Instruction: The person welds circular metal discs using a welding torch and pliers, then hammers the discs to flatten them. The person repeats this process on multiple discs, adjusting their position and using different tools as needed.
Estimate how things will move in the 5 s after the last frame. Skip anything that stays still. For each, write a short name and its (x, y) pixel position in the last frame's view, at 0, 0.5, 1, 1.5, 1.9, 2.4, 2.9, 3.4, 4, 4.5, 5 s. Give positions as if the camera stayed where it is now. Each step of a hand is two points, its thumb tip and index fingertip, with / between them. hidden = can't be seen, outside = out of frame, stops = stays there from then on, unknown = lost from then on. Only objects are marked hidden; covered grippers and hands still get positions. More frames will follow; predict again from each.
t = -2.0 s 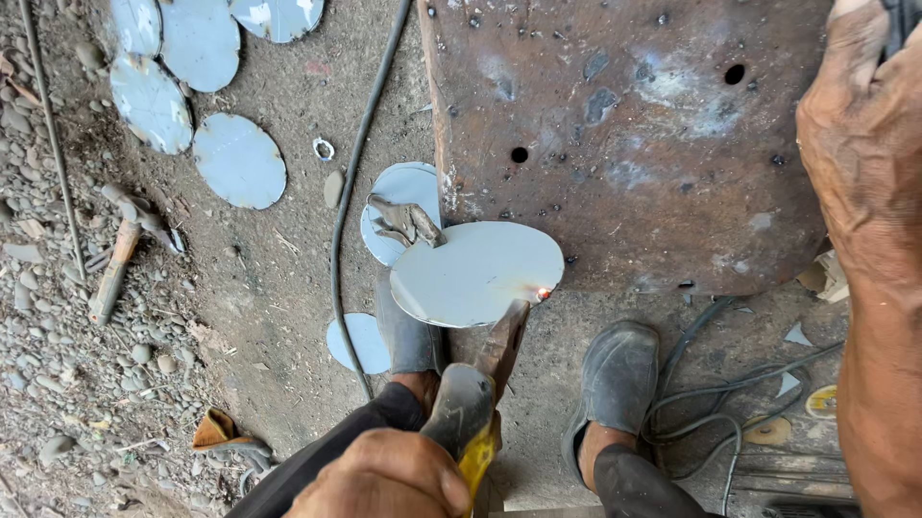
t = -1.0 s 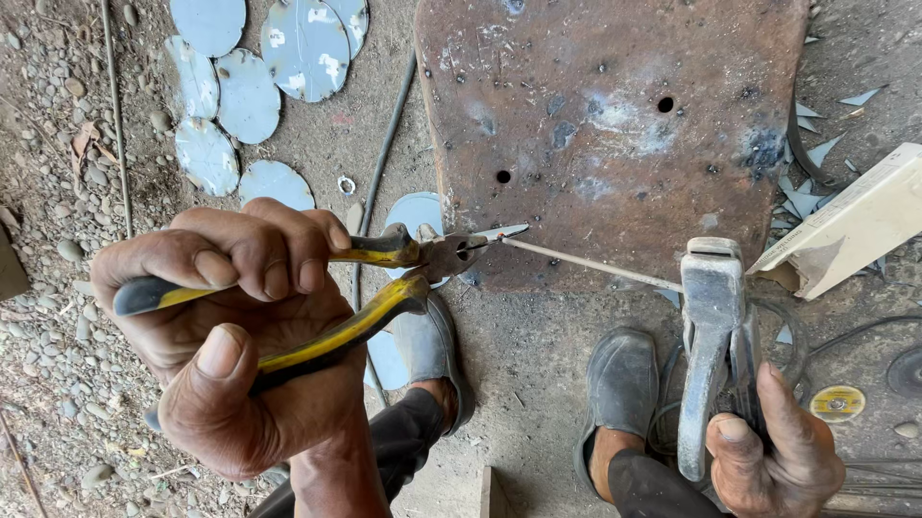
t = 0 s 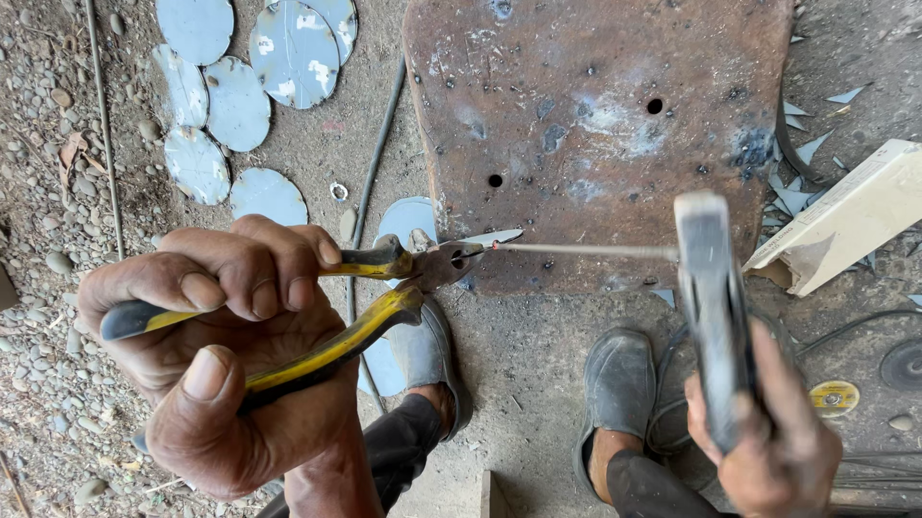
yellow and black handled pliers: (346, 302) (343, 302) (341, 299) (339, 299) (354, 310) (353, 304) (357, 298) (447, 404) (647, 317) (693, 327) (847, 265)
welding electrode holder with rod: (716, 317) (739, 360) (702, 353) (834, 369) (767, 294) (678, 20) (736, 43) (734, 15) stops
pale blue metal disc pair: (487, 237) (484, 237) (483, 235) (482, 233) (489, 238) (498, 237) (492, 239) (502, 284) (446, 264) (496, 259) (564, 259)
silver locking pliers: (421, 240) (421, 240) (421, 240) (421, 240) (421, 240) (421, 240) (421, 240) (415, 243) (411, 245) (435, 242) (440, 279)
left hand: (224, 355)/(203, 332) (220, 353)/(201, 327) (214, 351)/(196, 322) (208, 357)/(186, 325) (216, 348)/(196, 316) (224, 361)/(204, 317) (238, 356)/(218, 306) (486, 446)/(437, 369) (420, 298)/(367, 238) (419, 258)/(401, 219) (410, 299)/(389, 283)
right hand: (736, 409)/(740, 343) (763, 428)/(785, 388) (725, 425)/(758, 385) (774, 416)/(812, 376) (761, 370)/(842, 337) (698, 109)/(743, 49) (722, 128)/(790, 53) (456, 402)/(493, 288) (588, 296)/(672, 243) (699, 330)/(726, 296) outside/(910, 248)

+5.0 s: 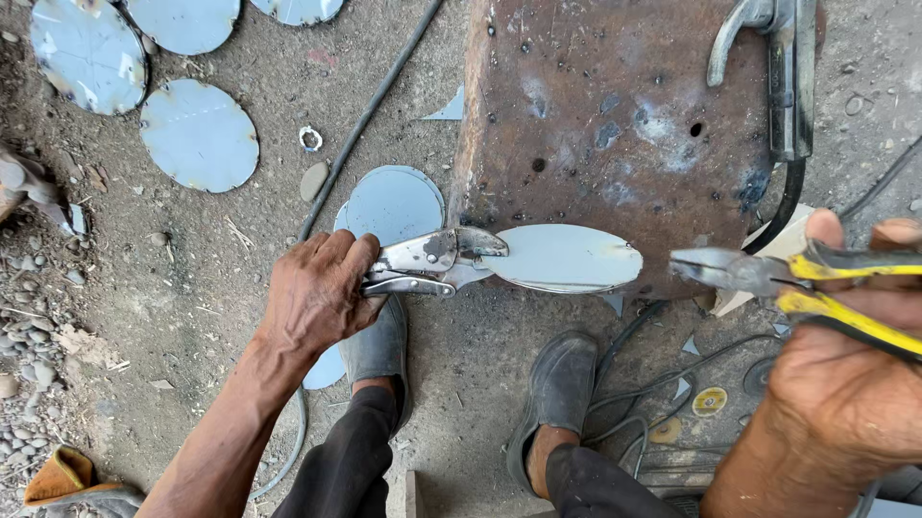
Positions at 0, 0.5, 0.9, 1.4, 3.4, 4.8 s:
yellow and black handled pliers: (828, 291) (837, 326) (786, 307) (741, 311) (352, 352) (463, 423)
welding electrode holder with rod: (787, 65) (787, 65) (787, 65) (787, 65) hidden (743, 423)
pale blue metal disc pair: (562, 258) (573, 250) (579, 248) (582, 244) (500, 250) (569, 267)
silver locking pliers: (421, 262) (429, 270) (433, 279) (439, 285) (418, 267) (418, 267)
left hand: (384, 280)/(366, 259) (381, 303)/(361, 280) (382, 322)/(369, 286) (390, 340)/(378, 292) (330, 403)/(266, 314) (512, 461)/(466, 384)
right hand: outside/(877, 282) outside/(910, 285) (824, 325)/(802, 324) (786, 381)/(766, 278) unknown

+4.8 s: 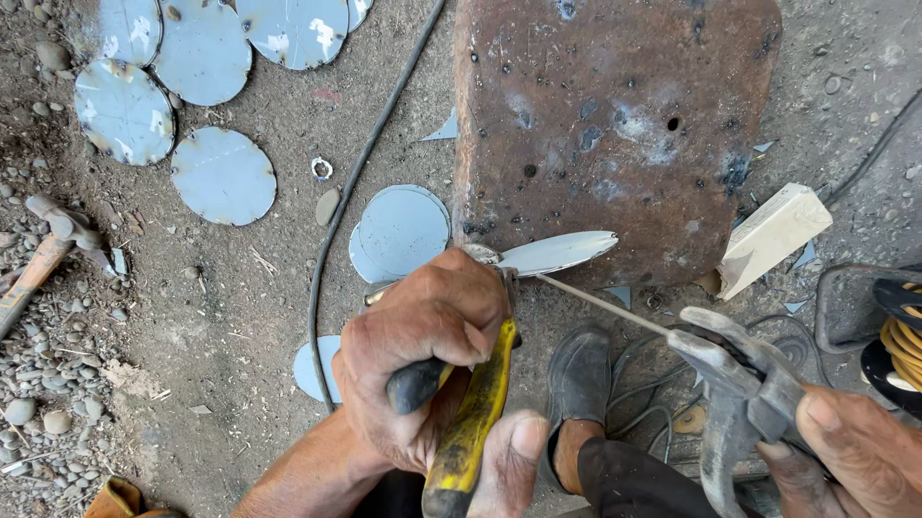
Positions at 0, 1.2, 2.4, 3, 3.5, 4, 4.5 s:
yellow and black handled pliers: (475, 396) (440, 416) (408, 410) (387, 416) (386, 421) (341, 434) (432, 417)
welding electrode holder with rod: (752, 396) (756, 405) (774, 374) (892, 388) (884, 376) (897, 380) (859, 325)
pale blue metal disc pair: (555, 253) (509, 271) (461, 300) (418, 321) (417, 314) (369, 326) (390, 318)
left hand: (520, 423)/(476, 364) (495, 440)/(453, 381) (464, 432)/(418, 368) (442, 426)/(389, 362) (441, 429)/(393, 366) (417, 441)/(356, 367) (478, 426)/(427, 371)
right hand: (771, 440)/(801, 400) (786, 433)/(788, 387) (826, 448)/(816, 406) outside outside outside (840, 390)/(868, 324)

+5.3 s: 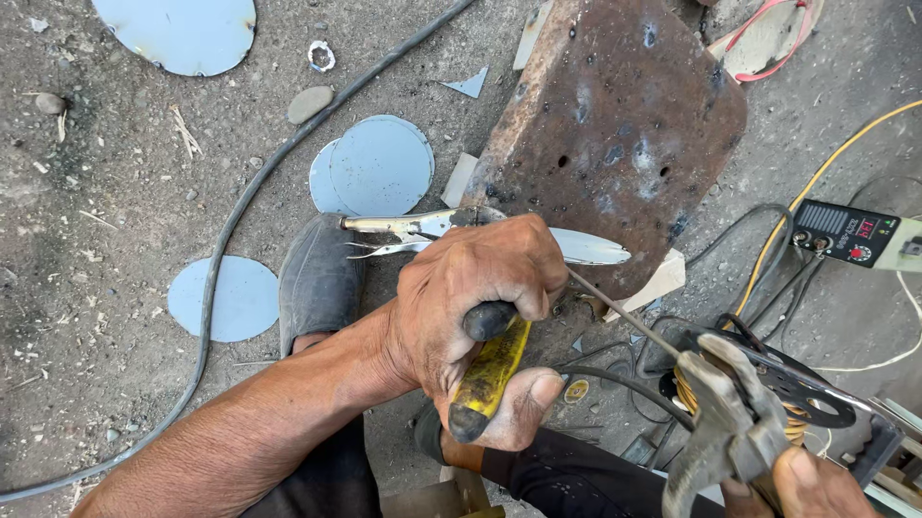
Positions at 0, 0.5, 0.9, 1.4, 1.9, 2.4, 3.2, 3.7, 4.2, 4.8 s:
welding electrode holder with rod: (732, 424) (714, 414) (709, 405) (696, 400) (737, 427) (735, 385) (791, 432) (735, 436) (711, 418) (736, 381)
left hand: (550, 377)/(535, 302) (550, 379)/(533, 299) (551, 383)/(532, 301) (553, 380)/(533, 302) (552, 382)/(535, 302) (548, 380)/(531, 302) (549, 373)/(529, 298) (559, 392)/(510, 338) (556, 388)/(521, 326) (564, 388)/(517, 332)
right hand: (745, 456)/(767, 431) (744, 445)/(767, 419) (740, 443)/(761, 416) (736, 441)/(759, 414) (740, 443)/(763, 415) (742, 435)/(764, 405) (718, 444)/(738, 403) (719, 447)/(743, 408) (723, 443)/(754, 407) (739, 434)/(761, 400)

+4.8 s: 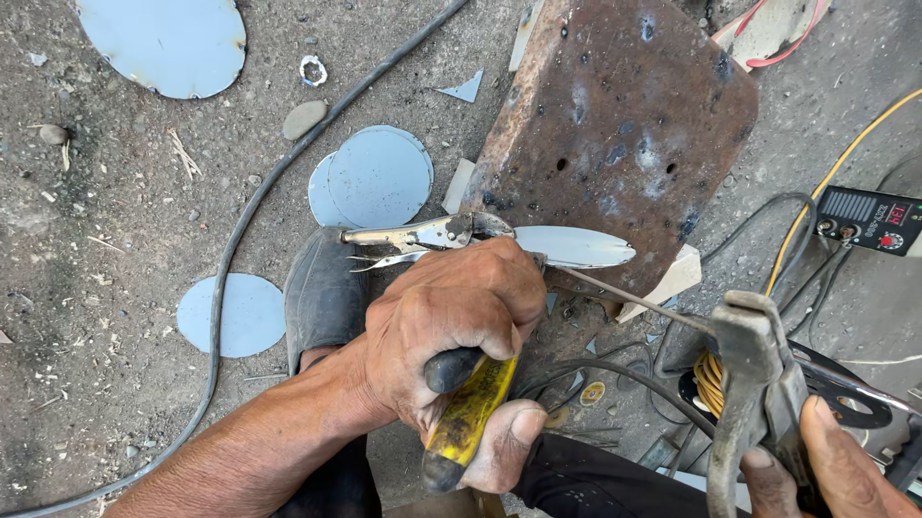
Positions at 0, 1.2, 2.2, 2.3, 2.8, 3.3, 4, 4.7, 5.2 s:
yellow and black handled pliers: (471, 403) (472, 403) (469, 403) (469, 400) (471, 366) (467, 383) (465, 394) stops
welding electrode holder with rod: (756, 386) (724, 426) (730, 420) (761, 442) (861, 318) (877, 314) (840, 434) (732, 418) (723, 428)
pale blue metal disc pair: (572, 248) (563, 247) (567, 245) (565, 245) (592, 233) (581, 238) (568, 244) stops
left hand: (555, 416)/(506, 355) (543, 416)/(509, 347) (529, 412)/(493, 354) (533, 416)/(497, 358) (516, 384)/(456, 354) (501, 396)/(458, 363) (531, 414)/(489, 356) (531, 410)/(490, 349) (537, 409)/(484, 355)
right hand: (761, 441)/(784, 405) (758, 447)/(780, 419) (742, 461)/(773, 427) (739, 462)/(765, 425) (820, 388)/(888, 360) (817, 338)/(883, 318) (792, 392)/(833, 359) (746, 451)/(768, 414) (744, 445)/(768, 407)

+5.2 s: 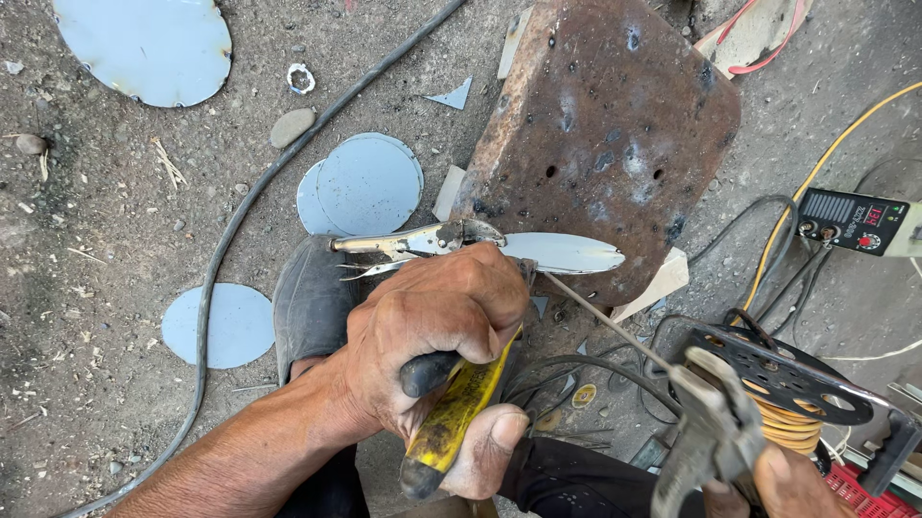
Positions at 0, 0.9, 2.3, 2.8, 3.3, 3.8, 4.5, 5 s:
welding electrode holder with rod: (713, 429) (746, 426) (769, 423) (743, 423) (740, 416) (826, 433) (749, 421) (729, 416)
left hand: (531, 421)/(478, 367) (517, 424)/(477, 367) (516, 422)/(475, 369) (507, 418)/(469, 374) (581, 404)/(518, 350) (511, 418)/(466, 366) (514, 410)/(466, 370) (511, 405)/(469, 364)
right hand: (734, 446)/(756, 408) (750, 449)/(769, 408) (759, 454)/(771, 408) (753, 467)/(764, 412) (744, 456)/(758, 402) (742, 449)/(759, 394) (741, 464)/(769, 415) (739, 453)/(760, 407)

